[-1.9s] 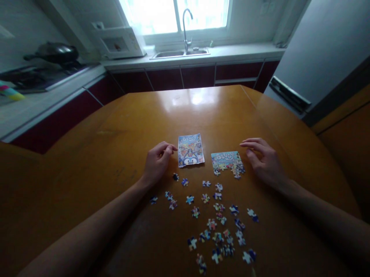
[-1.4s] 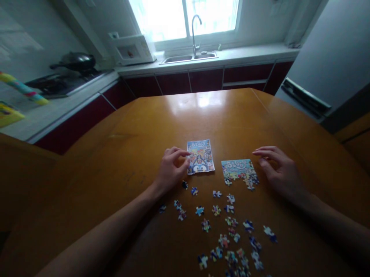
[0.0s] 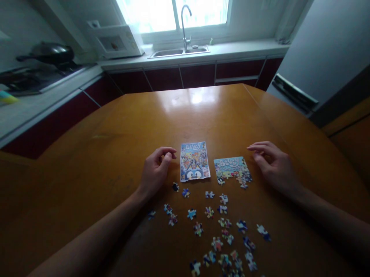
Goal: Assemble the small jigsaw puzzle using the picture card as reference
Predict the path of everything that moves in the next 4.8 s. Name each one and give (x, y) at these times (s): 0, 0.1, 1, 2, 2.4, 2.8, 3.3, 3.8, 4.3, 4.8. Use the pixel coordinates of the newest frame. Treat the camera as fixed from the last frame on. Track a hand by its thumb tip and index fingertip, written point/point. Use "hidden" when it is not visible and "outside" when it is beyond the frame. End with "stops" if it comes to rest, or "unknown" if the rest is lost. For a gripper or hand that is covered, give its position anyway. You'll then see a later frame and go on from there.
yellowish jigsaw piece: (225, 223) (225, 223) (225, 223) (225, 223) (225, 223) (225, 223) (225, 223) (225, 223) (226, 222) (235, 178)
left hand: (170, 153)/(175, 154) (170, 153)/(175, 154) (171, 155)/(176, 155) (190, 173)/(193, 172) (207, 229)/(213, 229) (205, 219)/(205, 216) (187, 194)/(194, 194) (221, 226)/(218, 223) (220, 229)/(219, 228) (212, 212)/(215, 213)
right hand: (255, 153)/(248, 152) (255, 153)/(248, 152) (254, 154)/(248, 152) (260, 155)/(252, 151) (260, 155)/(252, 152) (259, 155)/(250, 152) (258, 154)/(250, 152) (232, 229)/(237, 224) (231, 225)/(234, 224) (240, 180)/(239, 180)

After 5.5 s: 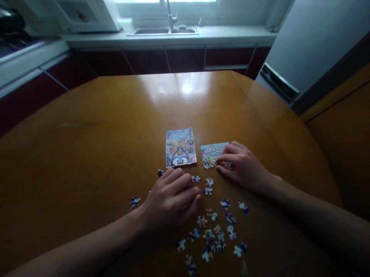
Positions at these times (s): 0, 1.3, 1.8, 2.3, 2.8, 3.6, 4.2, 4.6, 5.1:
yellowish jigsaw piece: (214, 165) (213, 164) (221, 157) (218, 162) (216, 171) (216, 172) (214, 168) (216, 164) (216, 164)
right hand: (218, 166)/(219, 167) (218, 165)/(217, 167) (225, 155)/(223, 159) (224, 162)/(224, 165) (221, 172)/(224, 176) (221, 171)/(220, 174) (221, 168)/(218, 170) (223, 164)/(219, 165) (223, 162)/(219, 164)

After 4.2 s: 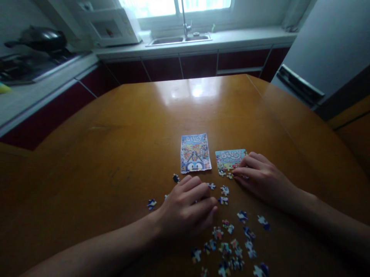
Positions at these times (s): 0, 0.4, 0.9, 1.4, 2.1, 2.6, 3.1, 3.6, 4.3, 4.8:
yellowish jigsaw piece: (230, 175) (232, 172) (232, 171) (232, 170) (232, 173) (232, 177) (231, 186) (231, 191) (226, 173) (224, 174)
right hand: (237, 176)/(234, 178) (239, 172)/(235, 172) (239, 170)/(235, 171) (240, 170)/(235, 171) (237, 179)/(241, 181) (237, 179)/(236, 181) (235, 189)/(229, 188) (235, 190)/(235, 192) (229, 175)/(231, 175) (228, 180)/(225, 176)

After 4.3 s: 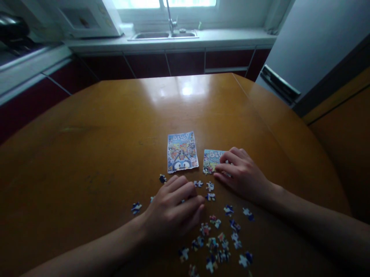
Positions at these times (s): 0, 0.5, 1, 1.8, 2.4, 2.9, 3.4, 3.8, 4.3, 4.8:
right hand: (216, 173)/(218, 173) (215, 177)/(212, 174) (216, 175)/(213, 174) (223, 163)/(218, 162) (223, 170)/(214, 170) (223, 170)/(214, 170) (231, 161)/(222, 157) (231, 162)/(220, 160) (232, 160)/(222, 158) (243, 146)/(233, 146)

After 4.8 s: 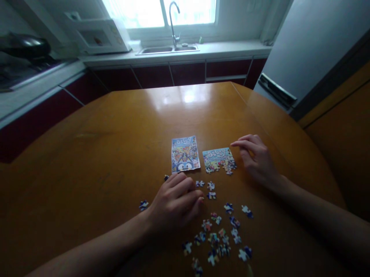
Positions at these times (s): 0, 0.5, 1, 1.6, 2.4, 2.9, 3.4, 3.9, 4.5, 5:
orange multicolored jigsaw piece: hidden (200, 200) (200, 201) (205, 187) (211, 193) (225, 164) (220, 167) stops
left hand: (199, 196)/(202, 198) (169, 154)/(174, 160) (195, 199)/(200, 198) (205, 191)/(200, 191) (207, 197)/(208, 192) (199, 197)/(208, 193) (198, 197)/(208, 194) (198, 197)/(207, 195) (198, 198)/(208, 197) (198, 198)/(208, 199)
right hand: (240, 148)/(231, 148) (245, 146)/(235, 147) (242, 149)/(233, 150) (219, 189)/(214, 187) (217, 198)/(215, 194) (229, 165)/(227, 166) (225, 169)/(223, 172) (231, 166)/(223, 172) (228, 167)/(222, 173) (232, 164)/(222, 170)

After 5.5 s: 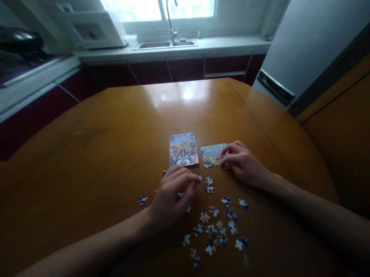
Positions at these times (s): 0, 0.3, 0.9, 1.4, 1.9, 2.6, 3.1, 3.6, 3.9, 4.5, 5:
dark blue patterned jigsaw piece: (220, 241) (220, 241) (220, 241) (220, 241) (221, 239) (214, 193) (206, 183) (208, 186) (208, 186) (210, 186) (221, 166)
left hand: (194, 182)/(200, 186) (195, 183)/(200, 185) (192, 179)/(195, 182) (222, 252)/(217, 244) (218, 244)/(217, 241) (211, 196)/(219, 188) (209, 188)/(202, 184) (206, 183)/(200, 186) (205, 185)/(202, 186) (207, 192)/(208, 183) (199, 191)/(208, 187)
right hand: (227, 161)/(221, 168) (229, 156)/(223, 158) (230, 155)/(224, 156) (231, 154)/(225, 156) (231, 154)/(225, 155) (226, 170)/(219, 169) (210, 196)/(210, 189) (213, 197)/(211, 190) (214, 192)/(210, 189) (219, 191)/(215, 191) (225, 168)/(223, 171)

